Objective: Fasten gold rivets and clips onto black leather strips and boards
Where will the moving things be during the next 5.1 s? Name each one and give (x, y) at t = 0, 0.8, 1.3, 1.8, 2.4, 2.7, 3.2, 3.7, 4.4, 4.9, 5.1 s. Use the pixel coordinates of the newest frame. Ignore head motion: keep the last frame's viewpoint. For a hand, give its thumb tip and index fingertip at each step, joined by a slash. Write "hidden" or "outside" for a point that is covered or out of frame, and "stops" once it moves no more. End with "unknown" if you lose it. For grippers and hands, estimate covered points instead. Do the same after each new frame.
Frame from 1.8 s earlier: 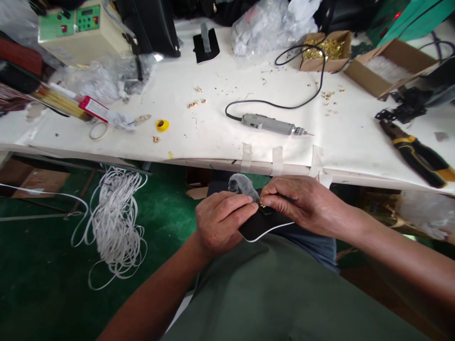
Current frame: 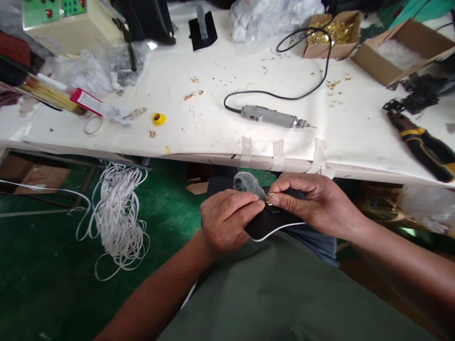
black leather panel with beige backing and wrapped handle: (267, 222) (267, 220) (267, 223) (260, 222) (240, 202) (233, 182) (233, 176) (240, 177) (246, 186) (242, 178) (243, 181)
gold metal clasp: (269, 200) (267, 202) (271, 205) (265, 210) (250, 194) (249, 190) (250, 180) (254, 180) (254, 186) (252, 178) (252, 180)
left hand: (259, 216)/(265, 208) (257, 216)/(263, 208) (258, 217)/(267, 210) (250, 212)/(253, 207) (254, 226)/(249, 197) (234, 197)/(239, 191) (228, 181)/(236, 176) (238, 193)/(242, 183) (246, 205)/(254, 185) (243, 201)/(249, 184) (244, 204)/(250, 185)
right hand: (270, 203)/(272, 204) (276, 216)/(269, 207) (284, 239)/(273, 209) (267, 215)/(264, 214) (248, 201)/(251, 198) (250, 195)/(251, 199) (251, 186)/(252, 189) (257, 184)/(257, 189) (262, 195)/(254, 189) (255, 184)/(255, 185) (257, 187)/(255, 187)

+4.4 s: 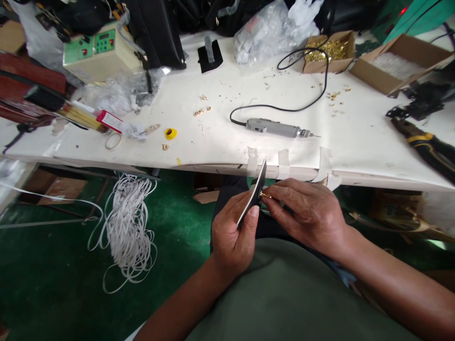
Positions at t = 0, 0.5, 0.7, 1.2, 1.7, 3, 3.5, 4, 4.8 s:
black leather panel with beige backing and wrapped handle: (255, 194) (250, 187) (251, 189) (259, 208) (276, 222) (260, 185) (260, 186) (260, 186) (259, 189)
left hand: (255, 213)/(262, 193) (252, 209)/(257, 192) (253, 212)/(258, 194) (277, 244)/(266, 201) (264, 200)/(249, 176) (262, 153)/(260, 154) (262, 155)/(261, 154) (263, 155)/(261, 155) (264, 157)/(266, 151)
right hand: (271, 203)/(262, 198) (263, 192)/(263, 193) (265, 195)/(263, 195) (261, 223)/(262, 196) (293, 202)/(283, 203) (265, 151)/(270, 157) (268, 154)/(272, 155) stops

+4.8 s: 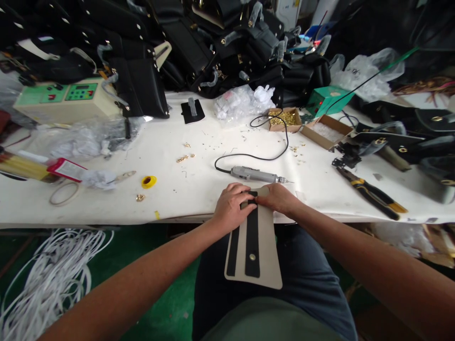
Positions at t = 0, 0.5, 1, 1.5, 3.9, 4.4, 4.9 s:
gray corded electric screwdriver: (256, 175) (256, 175) (256, 175) (256, 175) (256, 175) (254, 174) (278, 155)
right hand: (258, 200)/(263, 202) (258, 198)/(262, 200) (306, 164)/(305, 163) (306, 161)/(306, 165) (246, 202)/(251, 207) (259, 180)/(261, 172) (274, 163)/(269, 166)

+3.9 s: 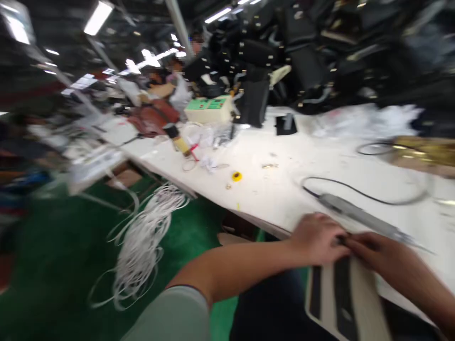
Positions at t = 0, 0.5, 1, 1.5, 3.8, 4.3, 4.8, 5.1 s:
black leather panel with beige backing and wrapped handle: (344, 296) (348, 294) (349, 297) (351, 299) (338, 265) (348, 253) (353, 297) (345, 285)
gray corded electric screwdriver: (363, 218) (359, 210) (454, 204) outside (384, 214) (397, 224) (413, 237) (413, 237)
left hand: (361, 257)/(351, 246) (354, 250)/(354, 239) (355, 250)/(354, 240) (357, 251)/(355, 240) (358, 261)/(350, 243) (361, 266)/(347, 241) (369, 270)/(350, 248) (345, 268)/(345, 266)
right hand: (344, 238)/(350, 247) (370, 221)/(375, 212) (451, 214)/(422, 213) (392, 211)/(409, 234) (350, 213)/(354, 229) unknown

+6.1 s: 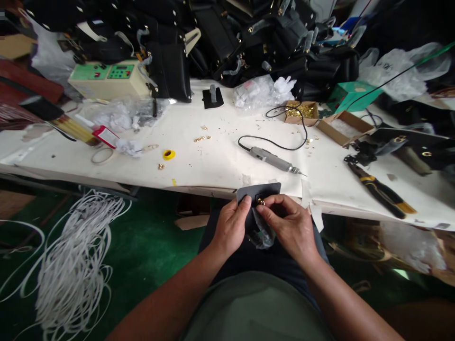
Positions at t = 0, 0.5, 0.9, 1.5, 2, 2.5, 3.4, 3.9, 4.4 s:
black leather panel with beige backing and wrapped handle: (256, 214) (258, 216) (261, 216) (259, 229) (257, 229) (267, 224) (258, 215) (258, 221) (256, 219)
gold metal clasp: (261, 201) (264, 202) (266, 202) (263, 209) (267, 204) (268, 198) (267, 226) (265, 232) (264, 235)
left hand: (250, 197)/(259, 200) (253, 200)/(256, 213) (256, 202)/(259, 214) (261, 202)/(251, 220) (261, 198)/(257, 212) (260, 190)/(267, 194) (261, 201)/(265, 209) (261, 207)/(259, 223) (259, 206)/(259, 217)
right hand: (261, 206)/(265, 207) (267, 206)/(263, 206) (267, 205)/(266, 207) (266, 214)/(264, 213) (270, 210)/(266, 207) (285, 206)/(287, 204) (268, 231)/(264, 226) (268, 236)/(262, 235) (269, 243)/(260, 232)

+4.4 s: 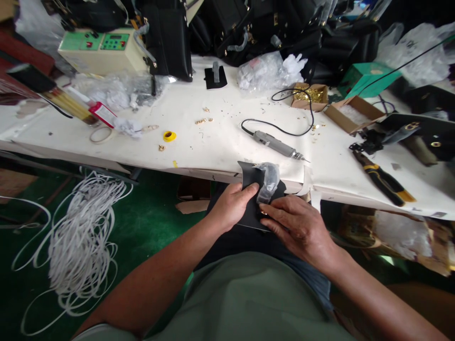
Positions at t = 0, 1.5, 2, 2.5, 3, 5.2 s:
black leather panel with beige backing and wrapped handle: (257, 197) (424, 103) hidden hidden hidden hidden
black leather panel with beige backing and wrapped handle: (215, 77) (215, 77) (213, 81) (223, 69) (198, 169) hidden
left hand: (261, 186)/(260, 198) (226, 152)/(233, 152) (221, 159)/(225, 161) unknown
right hand: (268, 221)/(260, 210) (293, 114)/(293, 112) (217, 94)/(214, 86) (220, 53)/(222, 57) (214, 156)/(220, 168) (168, 150)/(172, 150)

